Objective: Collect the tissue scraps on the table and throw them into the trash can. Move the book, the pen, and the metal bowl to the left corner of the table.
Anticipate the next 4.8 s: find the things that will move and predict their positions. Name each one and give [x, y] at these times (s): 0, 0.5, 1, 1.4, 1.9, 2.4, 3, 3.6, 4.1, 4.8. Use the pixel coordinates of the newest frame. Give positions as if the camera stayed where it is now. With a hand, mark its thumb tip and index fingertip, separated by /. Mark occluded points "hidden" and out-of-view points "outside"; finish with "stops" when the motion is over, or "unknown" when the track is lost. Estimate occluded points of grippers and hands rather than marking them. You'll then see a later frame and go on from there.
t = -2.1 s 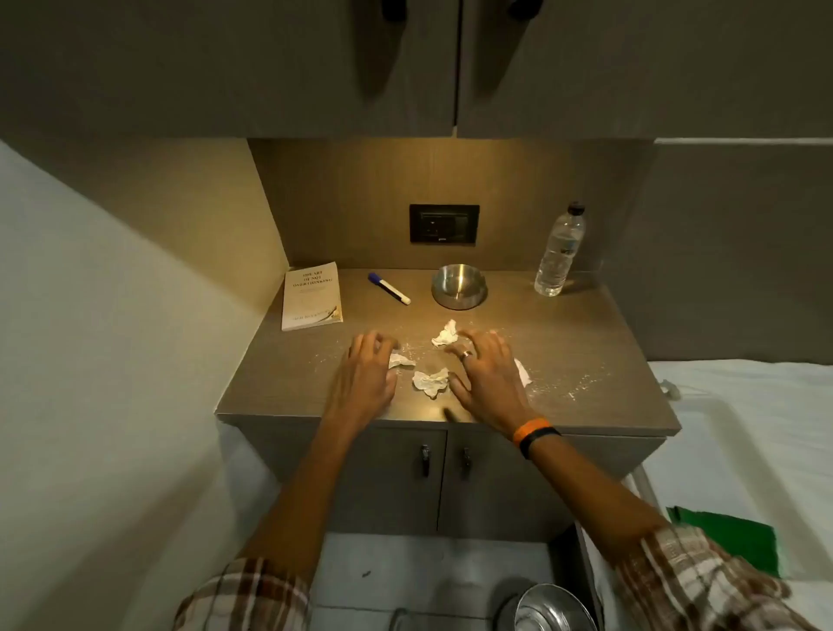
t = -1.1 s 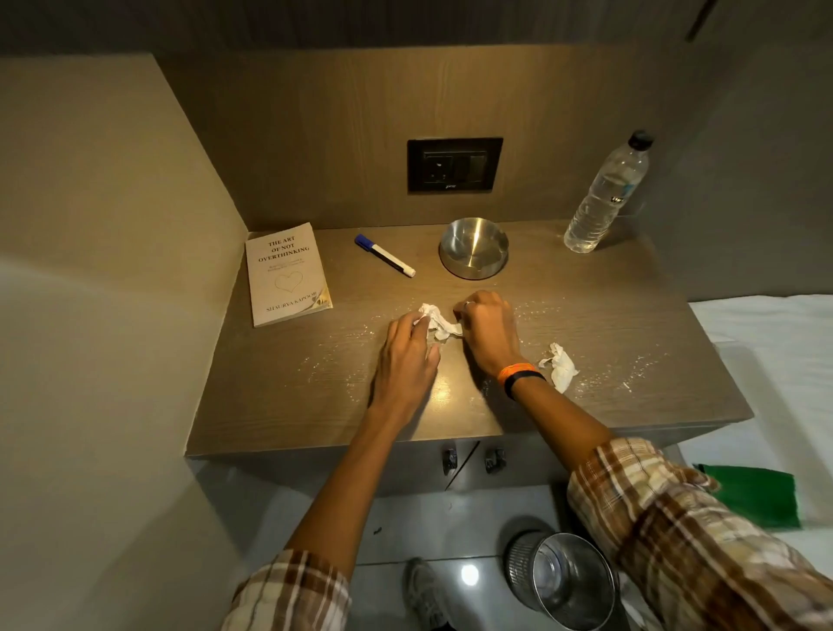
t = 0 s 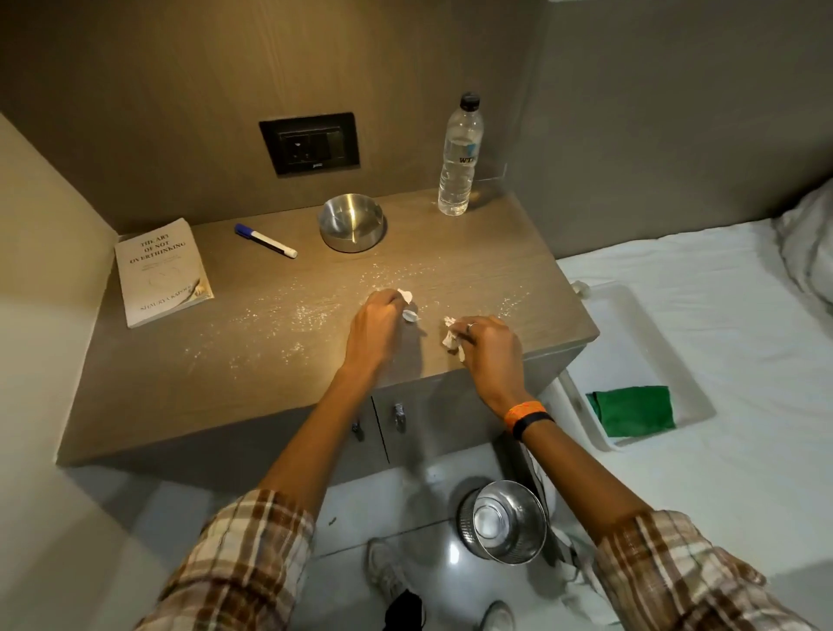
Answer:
long twisted white tissue scrap: [409, 307] [506, 492] hidden hidden hidden hidden hidden hidden hidden hidden
crumpled white tissue scrap: [452, 337] [519, 491] hidden hidden hidden hidden hidden hidden hidden hidden
white paperback book: [163, 271] [163, 271] [163, 271] [163, 271] [163, 271] [163, 271] [132, 264] [133, 275] stops
white pen with blue cap: [265, 241] [265, 241] [265, 241] [265, 241] [265, 241] [265, 241] [265, 241] [251, 233] [174, 229] [92, 251]
round metal bowl: [351, 222] [351, 222] [351, 222] [351, 222] [351, 222] [351, 222] [351, 222] [349, 220] [241, 238] [141, 239]
left hand: [399, 322]/[402, 307] [503, 499]/[509, 493] [499, 536]/[489, 509] [506, 492]/[485, 452] [342, 344]/[274, 288] [187, 318]/[157, 281] [156, 306]/[147, 283] [281, 246]/[270, 243] [177, 257]/[176, 250] [137, 281]/[118, 265]
right hand: [469, 340]/[456, 336] [536, 495]/[527, 494] [518, 531]/[518, 509] [504, 489]/[522, 444] [346, 345]/[376, 267] [216, 303]/[218, 272] [171, 300]/[187, 279] [337, 253]/[357, 252] [234, 272]/[256, 269] [165, 258]/[173, 254]

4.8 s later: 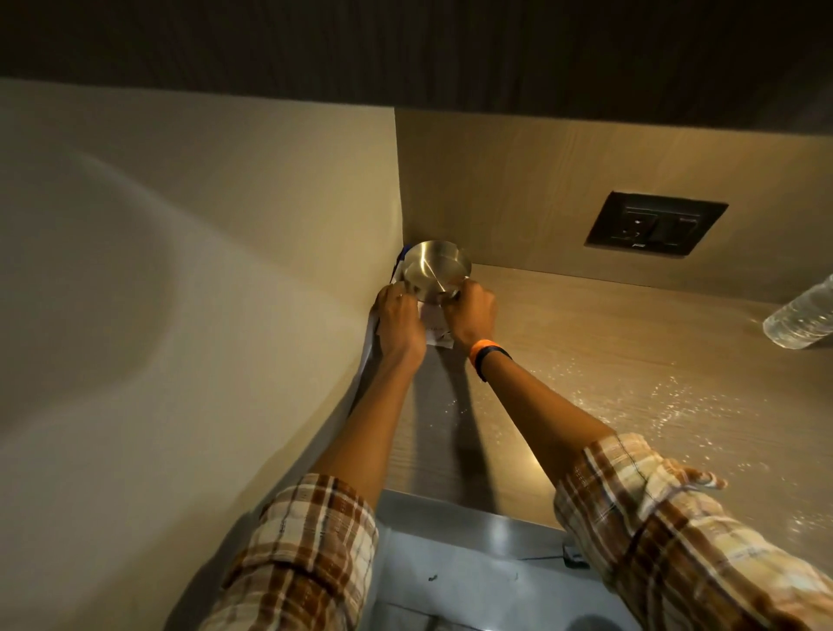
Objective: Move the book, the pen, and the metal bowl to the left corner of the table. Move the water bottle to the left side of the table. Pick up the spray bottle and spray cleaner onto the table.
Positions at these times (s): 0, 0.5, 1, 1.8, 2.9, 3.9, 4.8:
white pen with blue cap: [397, 271] [394, 288] stops
clear water bottle with black cap: [804, 316] [804, 316] [804, 316] [647, 271] [504, 242] stops
left hand: [423, 311]/[411, 289] [570, 348]/[543, 298] [720, 373]/[683, 317] [556, 366]/[523, 321] [626, 376]/[591, 325] outside outside/[808, 389]
right hand: [454, 297]/[457, 293] [574, 343]/[612, 302] [782, 345]/outside [607, 310]/[631, 302] [648, 347]/[691, 321] outside outside

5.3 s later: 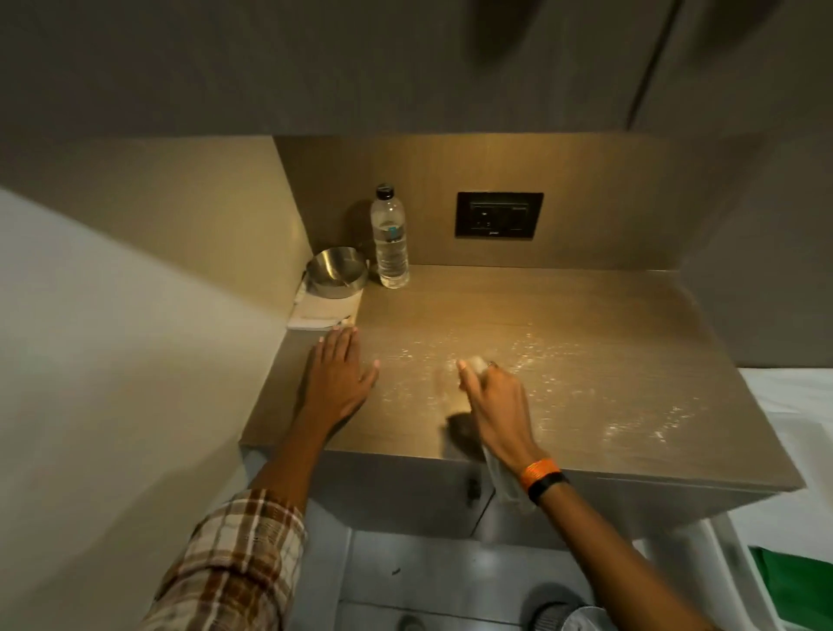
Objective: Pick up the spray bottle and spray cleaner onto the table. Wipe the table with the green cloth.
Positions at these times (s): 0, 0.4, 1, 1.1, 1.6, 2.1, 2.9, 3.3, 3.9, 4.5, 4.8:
clear spray bottle: [496, 449] [493, 381] [558, 499] [565, 501] [618, 426] [668, 502] [817, 513] [782, 444] [734, 426] [742, 423] [742, 423]
green cloth: [797, 587] [797, 587] [797, 587] [797, 587] [797, 587] [797, 587] [797, 587] [797, 587] [797, 587] outside [816, 595]
left hand: [378, 362]/[358, 329] [331, 365]/[320, 339] [454, 358]/[436, 320] [469, 358]/[449, 322] [478, 356]/[456, 323] [550, 368]/[523, 325] [708, 390]/[669, 346] [734, 386]/[705, 343] [746, 391]/[712, 347] outside/[822, 535] [800, 580]/[782, 560]
right hand: [464, 362]/[466, 395] [472, 296]/[476, 334] [527, 390]/[533, 434] [539, 387]/[545, 435] [614, 327]/[604, 366] [677, 384]/[665, 426] [832, 405]/[826, 442] [807, 415]/[817, 442] [759, 410]/[766, 410] outside outside

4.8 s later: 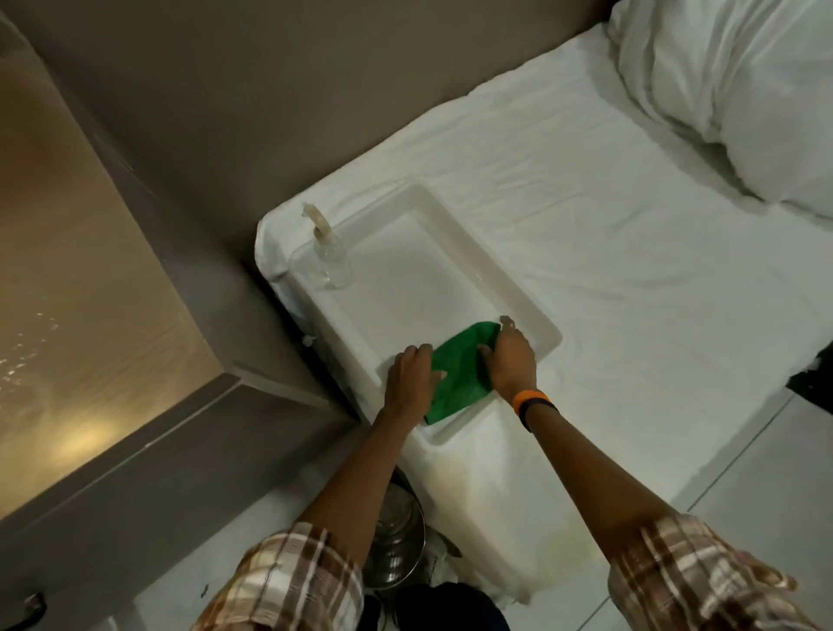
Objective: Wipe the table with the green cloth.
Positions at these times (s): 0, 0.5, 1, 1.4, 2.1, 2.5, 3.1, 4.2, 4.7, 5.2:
green cloth: [461, 371] [420, 321] outside outside outside outside outside outside outside outside
left hand: [441, 371]/[429, 358] [383, 333]/[363, 299] outside outside outside outside outside outside outside outside
right hand: [479, 348]/[498, 327] [417, 268]/[405, 261] outside outside/[21, 241] outside outside outside outside outside outside

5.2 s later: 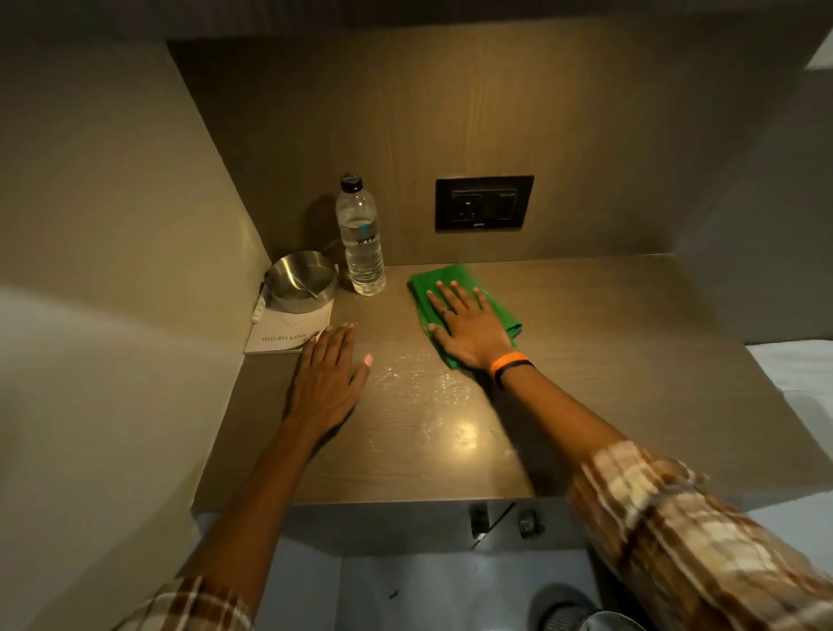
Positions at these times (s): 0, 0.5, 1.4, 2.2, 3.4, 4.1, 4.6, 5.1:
green cloth: [461, 314] [438, 397] [375, 369] [307, 452] [357, 407] [305, 432] [426, 403] [383, 337]
left hand: [365, 358]/[349, 325] [375, 354]/[356, 326] [406, 343]/[376, 314] [323, 407]/[283, 389] [267, 369]/[277, 352] [270, 350]/[271, 351] [296, 385]/[277, 353] [303, 406]/[281, 369]
right hand: [433, 324]/[434, 291] [394, 395]/[423, 358] [472, 389]/[499, 359] [432, 403]/[442, 378] [315, 406]/[323, 362] [251, 472]/[235, 427] [386, 397]/[391, 358] [343, 336]/[348, 304]

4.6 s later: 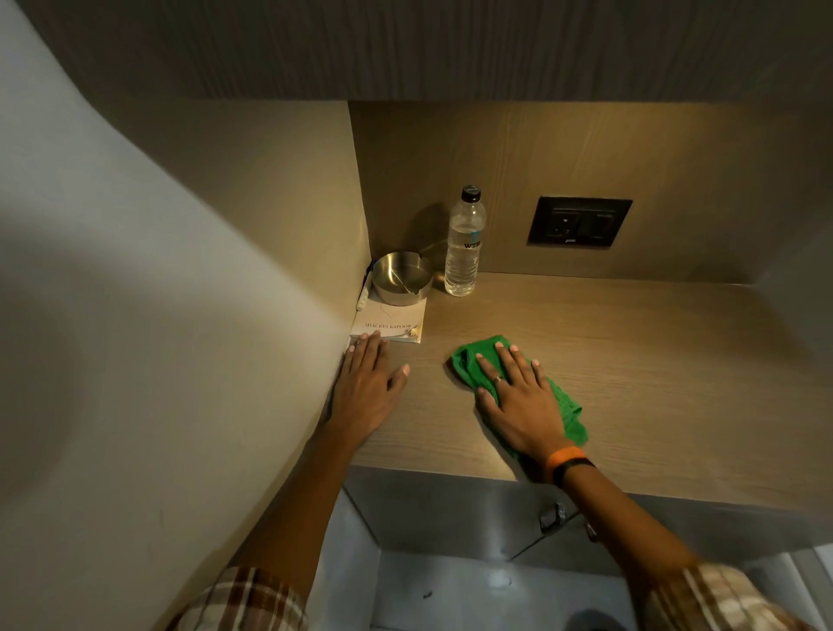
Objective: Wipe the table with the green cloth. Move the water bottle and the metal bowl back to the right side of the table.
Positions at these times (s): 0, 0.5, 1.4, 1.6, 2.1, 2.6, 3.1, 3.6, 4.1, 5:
green cloth: [518, 396] [474, 334] [541, 455] [529, 456] [720, 490] outside outside outside outside hidden
left hand: [402, 366]/[382, 337] [407, 385]/[386, 352] [493, 410]/[492, 387] [503, 420]/[497, 381] [669, 450]/[685, 446] outside outside outside outside [484, 349]/[452, 307]
right hand: [482, 386]/[485, 353] [439, 328]/[443, 301] [512, 478]/[495, 436] [551, 471]/[570, 434] [766, 526]/[768, 512] outside outside outside outside [459, 304]/[482, 276]

